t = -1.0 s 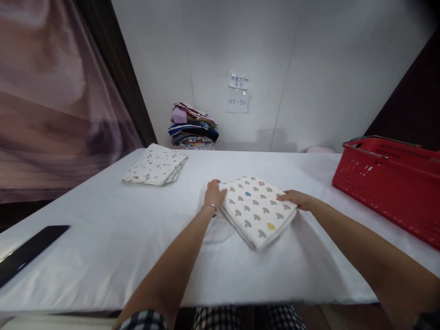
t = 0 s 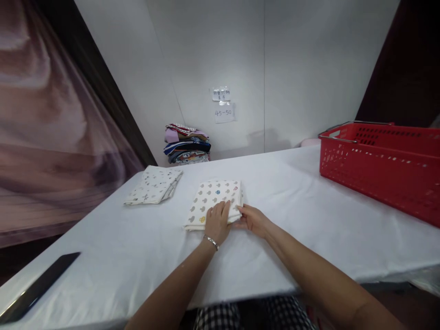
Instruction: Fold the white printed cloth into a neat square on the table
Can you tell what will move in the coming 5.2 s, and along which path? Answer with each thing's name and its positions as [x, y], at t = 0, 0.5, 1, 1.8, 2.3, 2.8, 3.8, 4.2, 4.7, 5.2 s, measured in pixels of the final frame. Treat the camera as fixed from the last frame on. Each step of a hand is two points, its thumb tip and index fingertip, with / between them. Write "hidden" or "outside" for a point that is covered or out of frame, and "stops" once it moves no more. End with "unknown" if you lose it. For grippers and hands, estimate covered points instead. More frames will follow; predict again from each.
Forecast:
left hand: [229, 222]/[230, 203] [230, 219]/[228, 203] [227, 226]/[234, 213] [224, 211]/[231, 200] [228, 230]/[234, 213] [240, 210]/[235, 214] [234, 202]/[231, 210] [226, 223]/[228, 220] [211, 232]/[214, 230] [201, 223]/[208, 225]
right hand: [238, 208]/[234, 206] [241, 214]/[235, 208] [243, 209]/[239, 210] [245, 206]/[243, 199] [241, 212]/[248, 202] [241, 217]/[246, 202] [244, 217]/[241, 213] [238, 239]/[230, 223] [244, 231]/[231, 222] [241, 233]/[232, 221]

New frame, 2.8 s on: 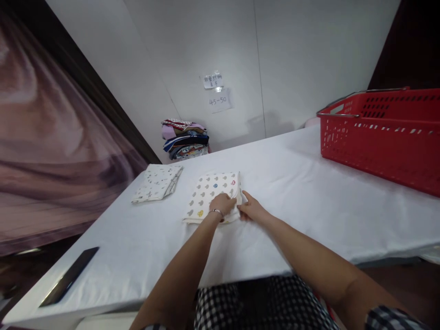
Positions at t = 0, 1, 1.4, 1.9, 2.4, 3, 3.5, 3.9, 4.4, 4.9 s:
left hand: [235, 200]/[231, 204] [228, 193]/[227, 201] [222, 214]/[224, 210] [207, 223]/[211, 221] [197, 215]/[205, 217] [190, 214]/[194, 213] [187, 218]/[177, 215] [206, 207]/[203, 202] [222, 192]/[219, 192] [236, 186]/[232, 188]
right hand: [236, 206]/[243, 191] [240, 207]/[237, 202] [234, 227]/[226, 213] [240, 219]/[227, 212] [237, 221]/[228, 211] [241, 220]/[228, 211] [240, 221]/[226, 213] [231, 224]/[225, 214] stops

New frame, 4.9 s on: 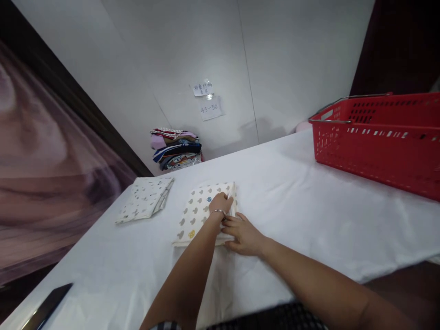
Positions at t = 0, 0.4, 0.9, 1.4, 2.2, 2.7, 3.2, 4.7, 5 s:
white cloth with gray mushroom print: [207, 213] [207, 213] [207, 213] [206, 213] [207, 213] [211, 215] [206, 220] [196, 220] [198, 220]
left hand: [232, 199]/[228, 201] [230, 196]/[228, 202] [234, 198]/[231, 201] [229, 199]/[226, 193] [229, 192]/[223, 184] [207, 195]/[201, 189] unknown
right hand: [227, 245]/[221, 237] [237, 218]/[230, 217] [240, 214]/[235, 211] [234, 221]/[230, 207] [230, 228]/[226, 213] [231, 228]/[227, 214] [233, 227]/[230, 215] [206, 245]/[205, 242] [209, 254]/[205, 247]

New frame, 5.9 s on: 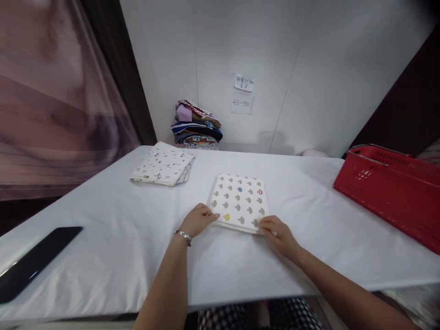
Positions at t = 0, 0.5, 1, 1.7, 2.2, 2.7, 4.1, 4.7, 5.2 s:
white cloth with gray mushroom print: [238, 202] [239, 202] [239, 202] [239, 210] [242, 209] [266, 198] [272, 198] stops
left hand: [218, 215]/[213, 220] [217, 209]/[209, 206] [215, 210]/[211, 201] unknown
right hand: [265, 227]/[258, 225] [260, 197]/[270, 192] [260, 198]/[268, 194] [283, 208]/[280, 204] [268, 197]/[268, 196] [299, 198]/[297, 196] [303, 213]/[296, 209] stops

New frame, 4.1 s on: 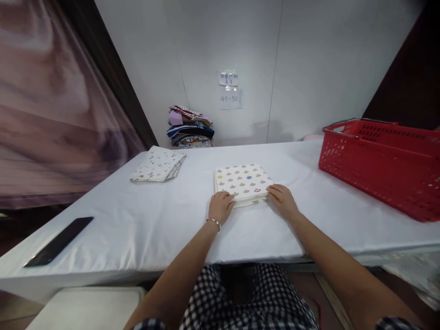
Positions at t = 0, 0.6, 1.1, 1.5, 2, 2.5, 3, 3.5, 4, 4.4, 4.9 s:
left hand: [234, 202]/[235, 198] [236, 203]/[236, 198] [234, 200]/[235, 197] [236, 202]/[237, 195] [238, 198]/[238, 196] [240, 199]/[245, 199] [253, 197]/[253, 196] [255, 196]/[255, 197] [254, 194]/[255, 195] [259, 199]/[261, 200] [263, 195]/[261, 196]

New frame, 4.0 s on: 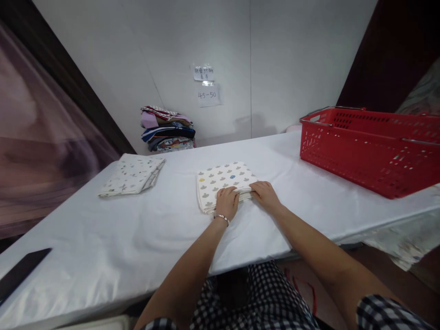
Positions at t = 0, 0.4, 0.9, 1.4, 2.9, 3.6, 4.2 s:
left hand: [238, 195]/[239, 196] [243, 199]/[246, 200] [247, 194]/[246, 195] [244, 194]/[247, 195] [249, 193]/[251, 191] [257, 192]/[259, 192] [257, 191]/[259, 193]

